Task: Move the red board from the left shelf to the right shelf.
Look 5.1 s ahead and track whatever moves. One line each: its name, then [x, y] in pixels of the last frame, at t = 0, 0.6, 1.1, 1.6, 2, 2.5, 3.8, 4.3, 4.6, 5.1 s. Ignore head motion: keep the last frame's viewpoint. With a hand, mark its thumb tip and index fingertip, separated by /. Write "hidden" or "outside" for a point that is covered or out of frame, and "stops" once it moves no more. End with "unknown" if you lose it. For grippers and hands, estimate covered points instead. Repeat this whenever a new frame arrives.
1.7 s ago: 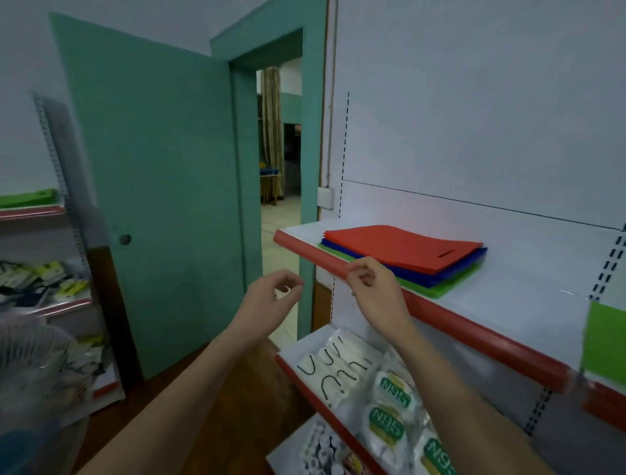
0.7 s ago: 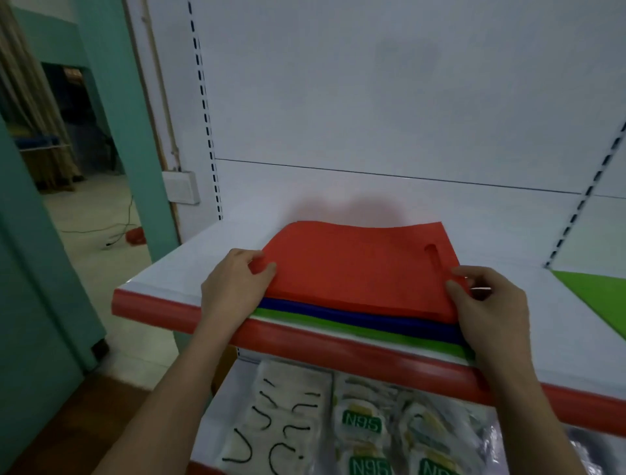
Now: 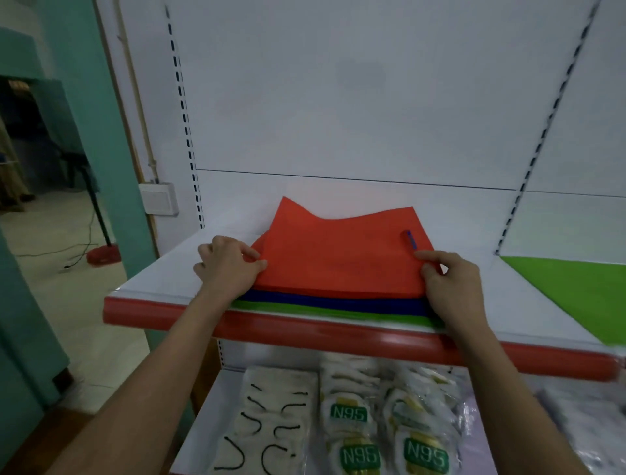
flat red bag with handle slot: [342, 255] [551, 282] outside hidden hidden outside outside stops
left hand: [266, 260]/[258, 258] [419, 273]/[439, 249] outside unknown
right hand: [431, 264]/[414, 253] outside unknown

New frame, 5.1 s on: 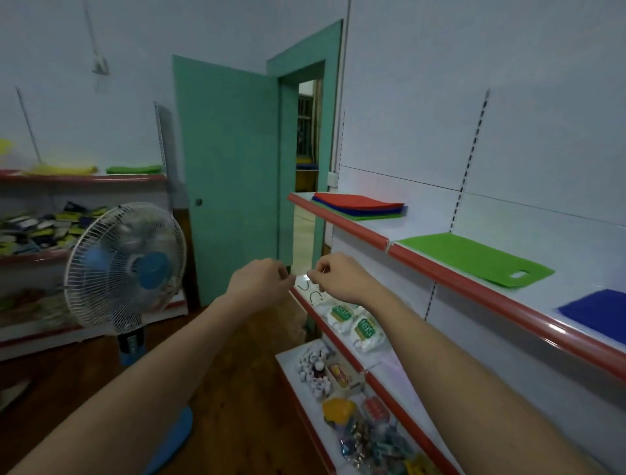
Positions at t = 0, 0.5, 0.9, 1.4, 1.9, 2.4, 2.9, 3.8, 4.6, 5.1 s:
flat red bag with handle slot: [356, 202] [356, 202] [356, 202] [356, 202] [354, 203] [362, 209] [374, 199] [483, 292] outside hidden
left hand: [294, 272]/[286, 281] [289, 228]/[285, 233] [286, 206]/[286, 209] [297, 192]/[300, 192] [329, 192]/[331, 192] [332, 195]/[332, 195] [336, 183]/[339, 178] [387, 236]/[414, 223] outside outside
right hand: [308, 270]/[319, 287] [303, 229]/[308, 236] [307, 209]/[307, 215] [337, 192]/[335, 191] [363, 204]/[371, 202] [370, 206]/[369, 202] [364, 194]/[365, 188] [389, 282]/[422, 276] unknown

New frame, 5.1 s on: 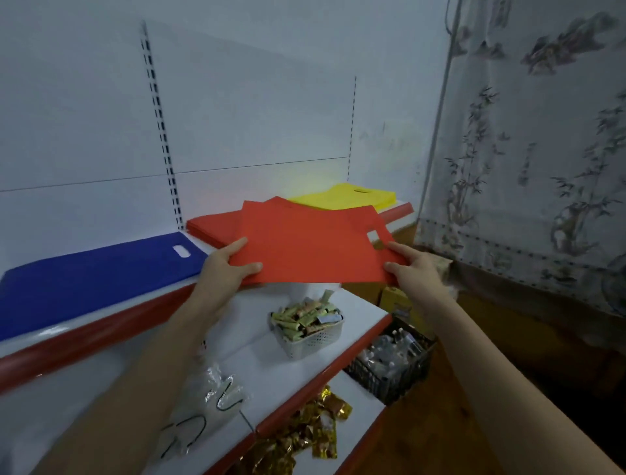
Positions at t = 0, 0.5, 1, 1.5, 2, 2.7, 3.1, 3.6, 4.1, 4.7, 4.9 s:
flat red bag with handle slot: [313, 245] [255, 230] [239, 240] [215, 234] stops
left hand: [263, 265]/[246, 236] [245, 232]/[225, 225] [248, 230]/[221, 224] [236, 287]/[237, 292] outside unknown
right hand: [388, 262]/[388, 242] [326, 208]/[323, 201] [306, 204]/[307, 203] [254, 268]/[258, 279] outside unknown

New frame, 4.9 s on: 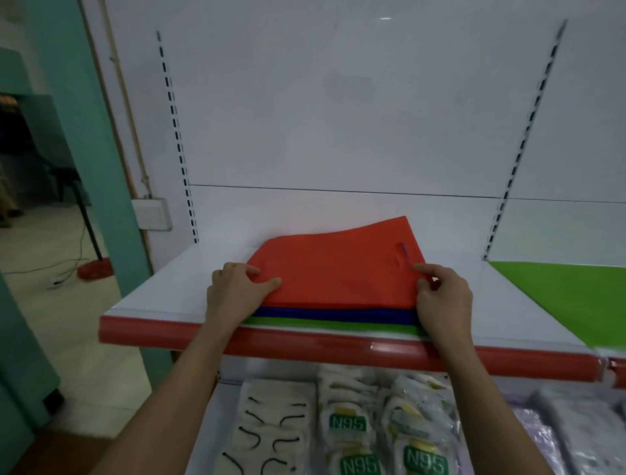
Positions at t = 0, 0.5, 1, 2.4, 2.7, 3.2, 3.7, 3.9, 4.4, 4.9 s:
flat red bag with handle slot: [335, 268] [380, 233] outside outside outside outside outside stops
left hand: [281, 278]/[258, 272] [301, 255]/[290, 223] [619, 352]/[591, 296] outside outside outside outside outside outside unknown
right hand: [427, 280]/[415, 267] [505, 275]/[492, 247] outside outside outside outside outside outside outside unknown

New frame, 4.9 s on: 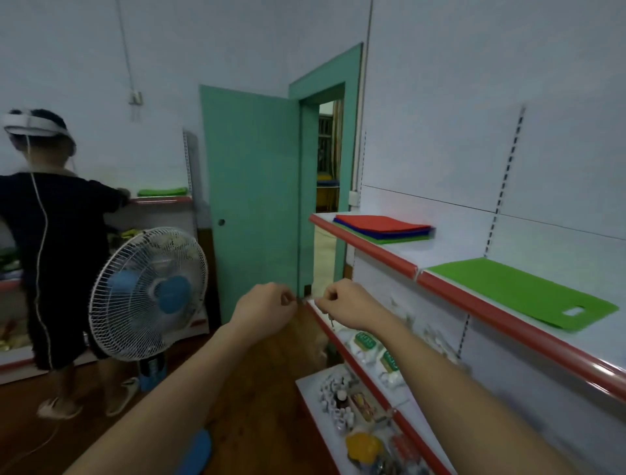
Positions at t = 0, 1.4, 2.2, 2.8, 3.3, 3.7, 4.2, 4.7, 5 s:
flat red bag with handle slot: [381, 223] [381, 223] [380, 228] [374, 208] [390, 226] [421, 274] [595, 443] hidden hidden
left hand: [295, 299]/[295, 299] [316, 212]/[320, 210] [351, 215]/[353, 216] [347, 203]/[350, 199] [367, 219]/[378, 212] [395, 260]/[413, 248] [497, 362]/[536, 347] outside outside
right hand: [315, 297]/[328, 314] [354, 215]/[352, 214] [392, 228]/[394, 225] [384, 215]/[381, 208] [385, 233]/[399, 224] [402, 303]/[431, 293] outside unknown

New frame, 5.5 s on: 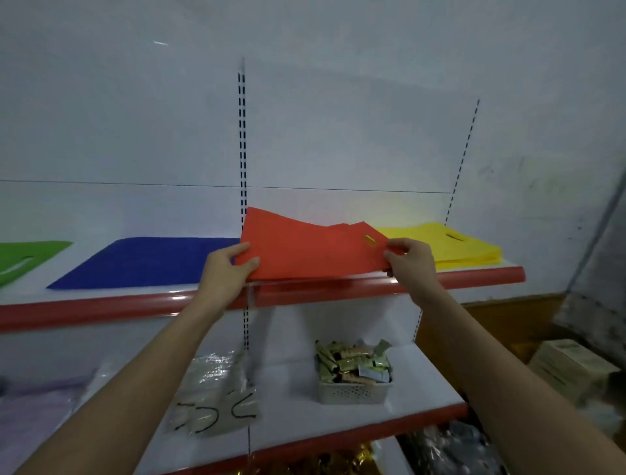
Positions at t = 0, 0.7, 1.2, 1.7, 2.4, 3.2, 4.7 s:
flat red bag with handle slot: [313, 251] [319, 244] [349, 247] [349, 247] hidden hidden hidden
left hand: [259, 259]/[248, 240] [288, 265]/[262, 243] [218, 288]/[206, 298] outside unknown
right hand: [389, 255]/[386, 244] [359, 231]/[359, 229] [246, 275]/[256, 290] outside unknown

